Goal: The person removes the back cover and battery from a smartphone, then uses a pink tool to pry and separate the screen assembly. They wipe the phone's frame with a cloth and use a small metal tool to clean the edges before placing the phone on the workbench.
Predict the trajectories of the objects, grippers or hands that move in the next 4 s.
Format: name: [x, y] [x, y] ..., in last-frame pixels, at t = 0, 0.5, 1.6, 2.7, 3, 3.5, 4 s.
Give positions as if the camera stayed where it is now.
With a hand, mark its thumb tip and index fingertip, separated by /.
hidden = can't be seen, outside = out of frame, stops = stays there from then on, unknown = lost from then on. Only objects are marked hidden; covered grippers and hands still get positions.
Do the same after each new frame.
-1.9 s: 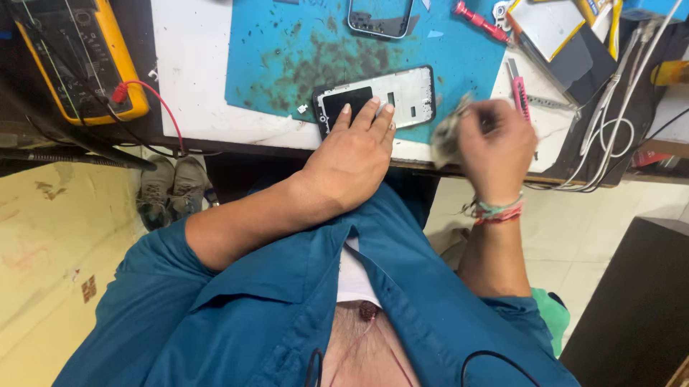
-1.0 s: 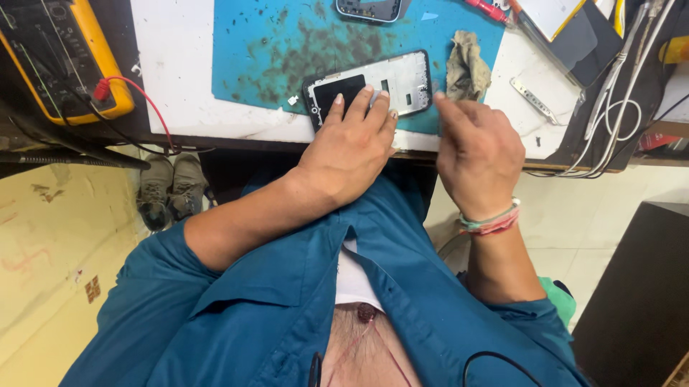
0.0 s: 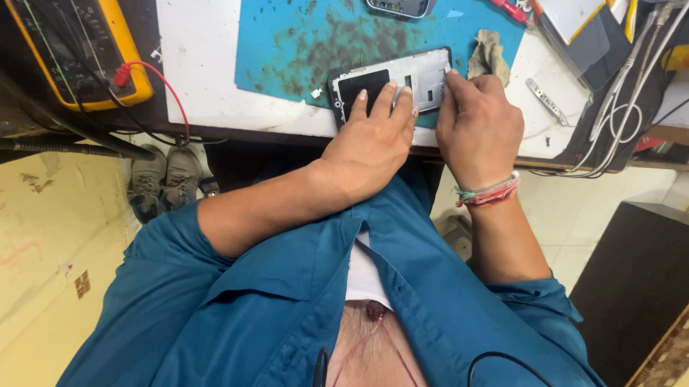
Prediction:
phone frame with silver plate and black rim: [391, 86] [393, 88] [390, 86] [389, 88] [388, 86] [418, 87] [397, 51]
dirty beige cloth: [489, 57] [489, 57] [489, 57] [454, 87] [455, 83] [495, 92] [499, 90]
pink utility knife: [452, 82] [451, 96] [451, 76] [542, 136] stops
left hand: [397, 143]/[409, 107] [397, 140]/[411, 103] [396, 141]/[407, 107] [394, 142]/[409, 106] [399, 140]/[410, 106] [411, 127]/[430, 44] [381, 61]/[396, 44]
right hand: [449, 95]/[449, 83] [447, 93]/[447, 82] [449, 88]/[450, 77] [450, 80]/[460, 85] [452, 75]/[463, 82] [478, 110]/[495, 104] [498, 113]/[511, 96]

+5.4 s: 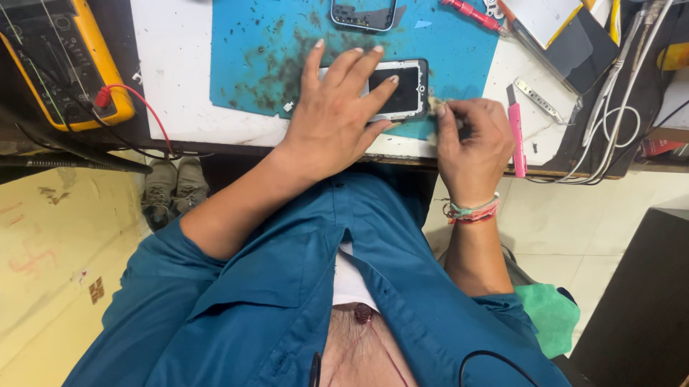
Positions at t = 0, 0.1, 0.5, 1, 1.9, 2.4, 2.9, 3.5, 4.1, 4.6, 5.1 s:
dirty beige cloth: [441, 116] [434, 117] [427, 98] [424, 92] [482, 62] stops
pink utility knife: [517, 133] [517, 133] [517, 133] [517, 133] [517, 133] [517, 116] [442, 129] [457, 136] [461, 115] [466, 118] [467, 111]
left hand: [388, 126]/[392, 81] [389, 125]/[395, 81] [389, 124]/[397, 82] [388, 119]/[396, 74] [390, 125]/[397, 84] [389, 129]/[399, 83] [386, 136]/[388, 90] [388, 135]/[384, 91] [381, 129]/[379, 89] [371, 115]/[376, 91] [373, 116]/[372, 96]
right hand: [440, 111]/[449, 110] [435, 111]/[444, 111] [431, 82]/[439, 93] [426, 64]/[437, 76] [540, 78]/[541, 62] [516, 115]/[525, 100] [428, 117]/[428, 105] [419, 112]/[421, 105] [421, 104]/[415, 94] stops

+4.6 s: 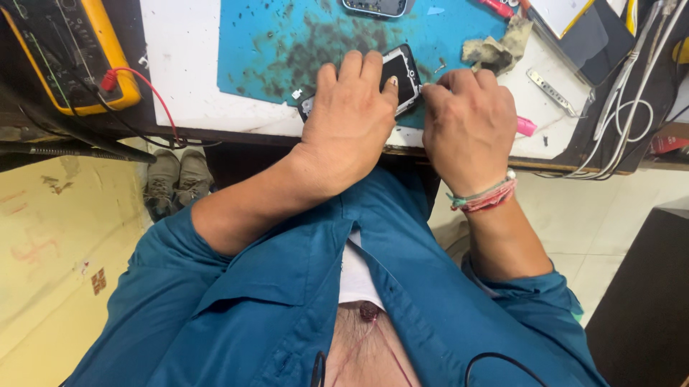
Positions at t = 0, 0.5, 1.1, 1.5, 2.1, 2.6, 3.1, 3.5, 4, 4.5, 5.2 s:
phone frame with silver plate and black rim: [375, 84] [375, 83] [375, 80] [376, 78] [375, 78] [377, 78] [377, 79] [375, 80] [375, 80] [375, 85] [390, 91]
pink utility knife: [479, 108] [481, 100] [487, 107] [482, 101] [489, 96] [489, 106] [487, 110] [483, 101] [481, 113] [480, 106] [478, 95]
left hand: [379, 104]/[384, 79] [381, 105]/[380, 84] [376, 103]/[377, 82] [384, 100]/[380, 83] [387, 106]/[377, 82] [393, 108]/[385, 75] [391, 106]/[385, 73] [393, 107]/[385, 73] [392, 107]/[388, 70] [388, 106]/[394, 77] [399, 127]/[409, 86]
right hand: [435, 95]/[424, 90] [436, 93]/[422, 84] [438, 102]/[425, 95] [434, 92]/[430, 87] [440, 96]/[433, 85] [439, 103]/[432, 93] [441, 105]/[431, 91] [439, 100]/[428, 83] [437, 108]/[429, 91] [461, 87]/[467, 77] [492, 69]/[464, 85]

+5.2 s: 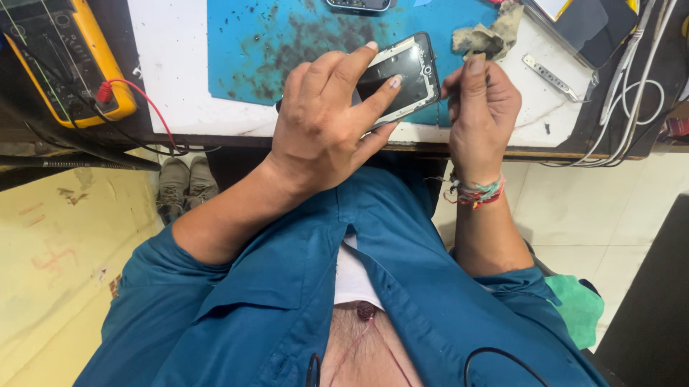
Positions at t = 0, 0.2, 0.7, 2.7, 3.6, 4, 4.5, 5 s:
phone frame with silver plate and black rim: [371, 91] [376, 100] [388, 91] [319, 61] stops
pink utility knife: [463, 90] [470, 72] [475, 92] [442, 61] stops
phone display panel with silver back: hidden hidden hidden hidden [503, 20] [449, 71] [402, 55] [444, 77]
left hand: [383, 127]/[390, 85] [387, 129]/[396, 92] [400, 135]/[360, 45] [362, 112]/[360, 43] outside [377, 60]/[400, 65] [358, 87]/[376, 68] [356, 76]/[386, 80]
right hand: [475, 63]/[449, 82] [436, 52]/[438, 62] [430, 72]/[445, 55] outside [529, 79]/[532, 54] [515, 64]/[517, 32] [418, 75]/[439, 58] [424, 129]/[467, 22]

